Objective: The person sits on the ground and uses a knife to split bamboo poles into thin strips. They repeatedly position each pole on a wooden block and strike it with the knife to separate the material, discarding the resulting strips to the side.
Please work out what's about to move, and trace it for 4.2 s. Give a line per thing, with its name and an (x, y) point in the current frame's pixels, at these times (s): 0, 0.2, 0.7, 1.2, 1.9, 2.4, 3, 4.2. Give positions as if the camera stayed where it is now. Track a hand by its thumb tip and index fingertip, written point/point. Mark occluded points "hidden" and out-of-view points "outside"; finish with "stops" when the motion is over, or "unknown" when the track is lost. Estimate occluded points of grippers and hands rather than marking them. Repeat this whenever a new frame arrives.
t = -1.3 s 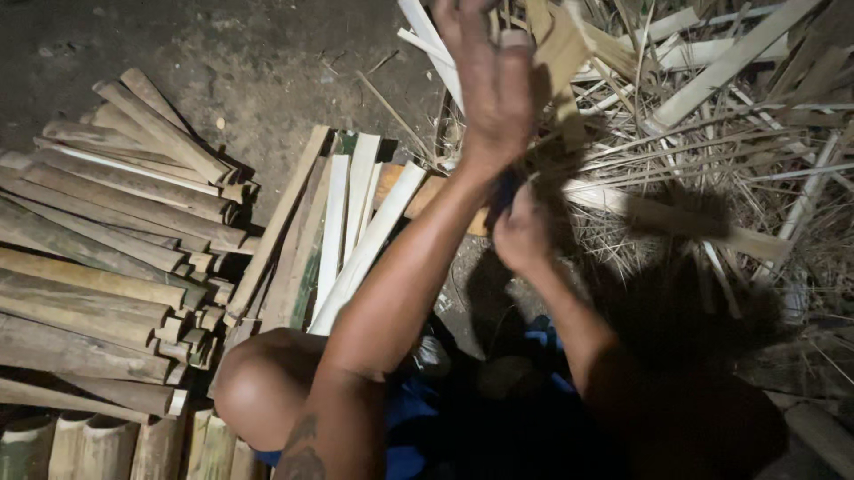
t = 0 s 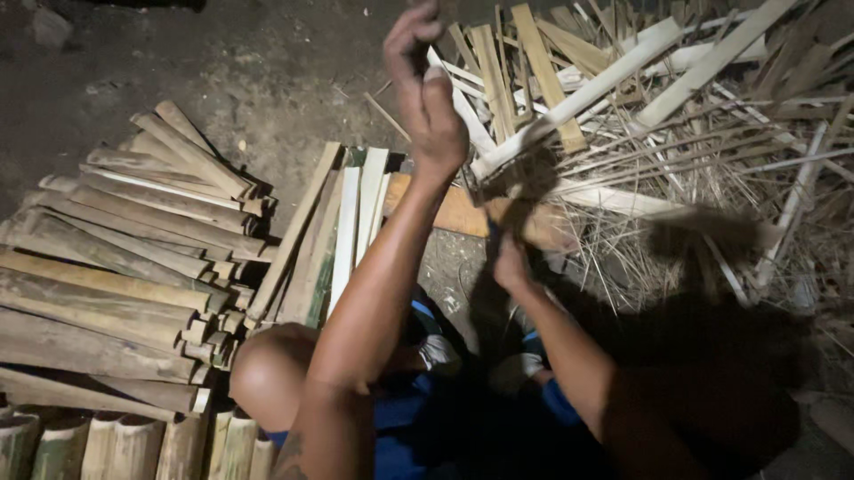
long knife with blue handle: (486, 213) (496, 218) (516, 237) (473, 173) (483, 227) (459, 174) (485, 216) (499, 243)
wide bamboo slat: (451, 140) (442, 153) (463, 204) (472, 207) (455, 189) (462, 179) (462, 173) (443, 159)
left hand: (436, 70)/(431, 31) (413, 89)/(405, 61) (445, 164)/(429, 154) (480, 190)/(468, 184) (426, 144)/(419, 137) (447, 136)/(429, 138) (452, 139)/(444, 130) (458, 172)/(465, 154)
right hand: (491, 240)/(501, 228) (521, 260)/(527, 243) (521, 273)/(530, 259) (515, 284)/(513, 276) (486, 253)/(490, 253) (482, 258)/(483, 252) (500, 257)/(504, 253) (505, 269)/(504, 282)

